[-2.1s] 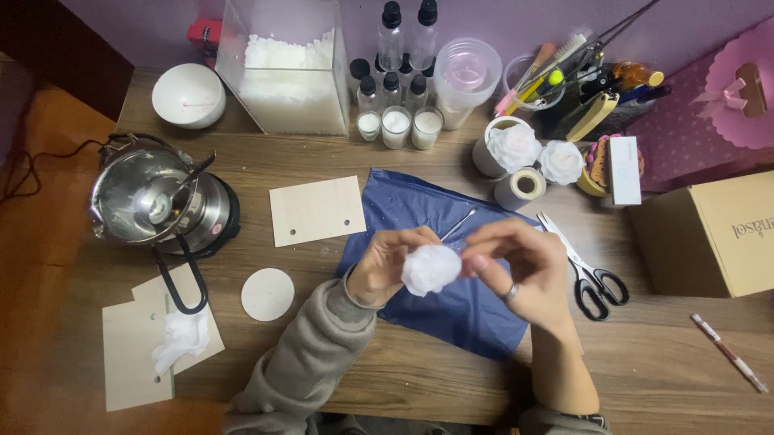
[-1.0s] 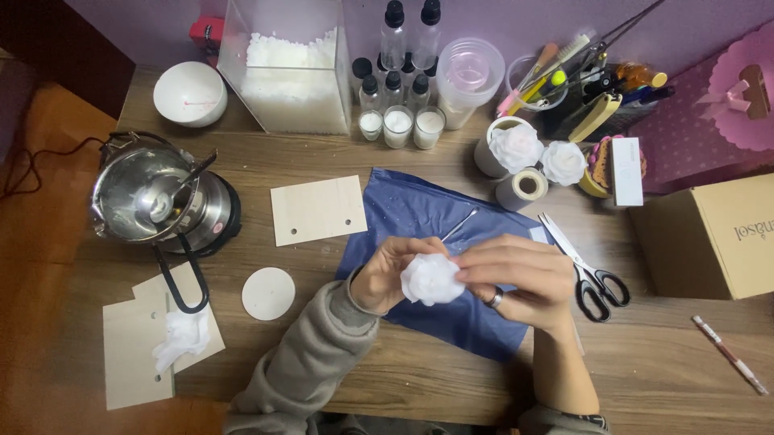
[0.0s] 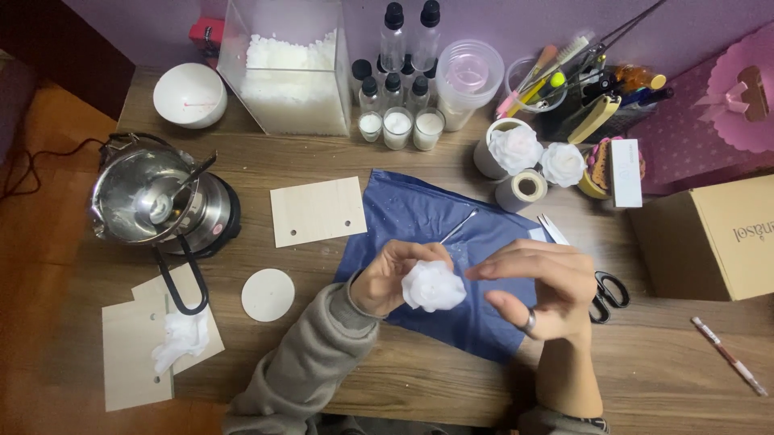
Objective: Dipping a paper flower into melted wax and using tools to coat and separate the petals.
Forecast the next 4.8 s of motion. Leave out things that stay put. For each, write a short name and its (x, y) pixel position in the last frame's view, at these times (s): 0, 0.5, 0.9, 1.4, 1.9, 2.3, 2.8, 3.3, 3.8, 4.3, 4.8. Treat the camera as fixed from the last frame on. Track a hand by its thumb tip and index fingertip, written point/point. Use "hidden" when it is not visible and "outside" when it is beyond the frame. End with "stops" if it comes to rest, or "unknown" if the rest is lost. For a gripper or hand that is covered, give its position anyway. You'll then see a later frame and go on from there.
left hand: (415, 283)/(444, 258) (433, 283)/(448, 264) (435, 276)/(449, 264) (429, 277)/(441, 266) (425, 270)/(433, 260) (427, 272)/(433, 265) (416, 287)/(443, 259) (428, 288)/(450, 263) (429, 287)/(449, 266) (411, 291)/(435, 268) (409, 272)/(438, 280)
right hand: (482, 292)/(476, 276) (478, 279)/(479, 259) (473, 276)/(479, 258) (478, 269)/(480, 255) (461, 278)/(461, 273) (464, 273)/(465, 271) (474, 291)/(465, 293) (481, 295)/(470, 296) (479, 288)/(469, 297) (473, 289)/(472, 284) (482, 315)/(461, 309)

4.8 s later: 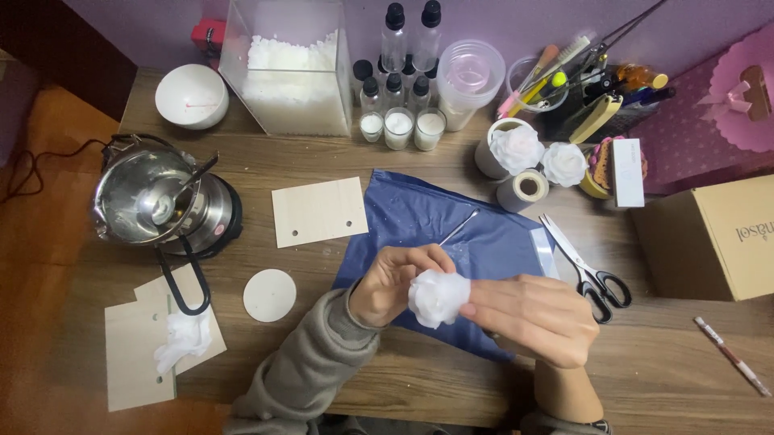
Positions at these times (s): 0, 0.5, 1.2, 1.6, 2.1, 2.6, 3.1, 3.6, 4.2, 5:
white paper flower: (438, 297) (438, 303) (442, 304) (442, 305) (446, 292) (453, 287) (450, 283) (440, 276) (429, 275) (420, 254)
left hand: (410, 273)/(439, 280) (413, 284)/(438, 285) (418, 279)/(442, 287) (417, 279)/(443, 287) (431, 282)/(444, 272) (439, 275)/(456, 267) (437, 275)/(449, 262) (430, 282)/(426, 263) (428, 283)/(422, 260) (424, 267)/(421, 249)
right hand: (483, 315)/(463, 309) (488, 321)/(463, 308) (496, 331)/(467, 311) (478, 311)/(468, 314) (481, 273)/(470, 261) (477, 269)/(472, 270) (482, 267)/(474, 259) (463, 272)/(455, 269) (472, 262)/(456, 264) (432, 269)/(439, 263)

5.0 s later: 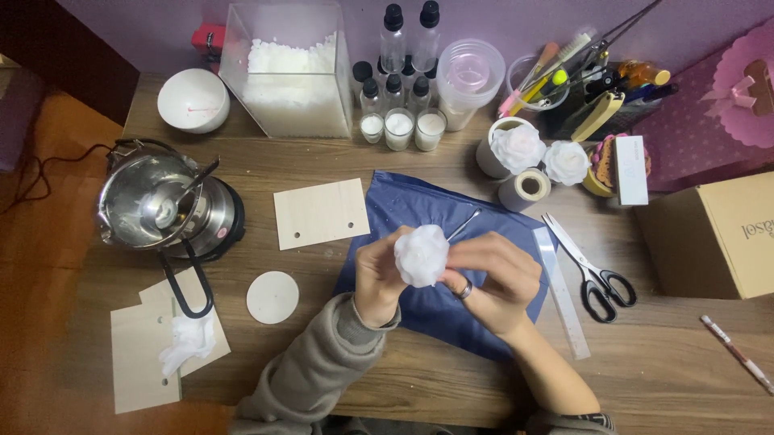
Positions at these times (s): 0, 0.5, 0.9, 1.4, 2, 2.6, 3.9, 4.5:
white paper flower: (421, 255) (423, 261) (426, 273) (419, 283) (434, 303) (444, 297) (432, 251) (429, 258)
left hand: (426, 268)/(422, 250) (430, 269)/(428, 254) (429, 270)/(426, 259) (429, 280)/(418, 266) (437, 293)/(434, 287) (442, 299)/(442, 281) (418, 256)/(422, 235) (411, 259)/(415, 254)
right hand: (433, 270)/(440, 263) (437, 266)/(442, 254) (437, 277)/(441, 262) (445, 287)/(445, 282) (456, 291)/(445, 294) (463, 280)/(453, 276) (443, 265)/(449, 256) (440, 268)/(446, 259)

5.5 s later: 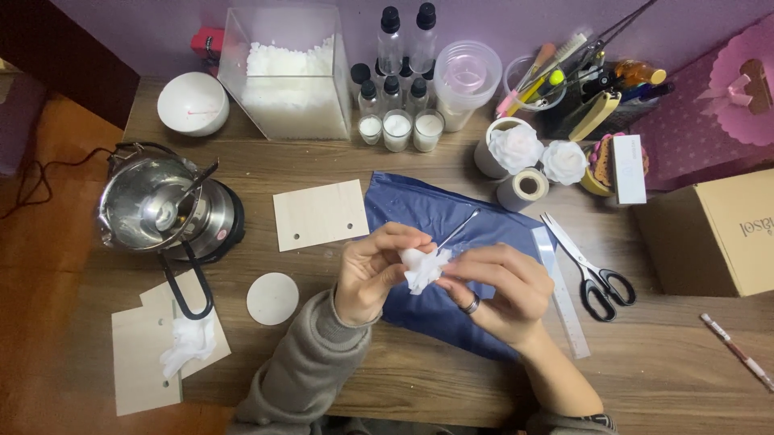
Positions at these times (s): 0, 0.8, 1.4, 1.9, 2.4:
white paper flower: (423, 268) (430, 246) (429, 261) (426, 270) (417, 281)
left hand: (409, 265)/(417, 242) (416, 256)/(413, 234) (410, 263)/(414, 240) (412, 272)/(407, 259) (399, 285)/(403, 267)
right hand: (441, 273)/(446, 269) (450, 255)/(447, 260) (459, 272)/(459, 268) (463, 278)/(458, 276) (473, 278)/(467, 274)

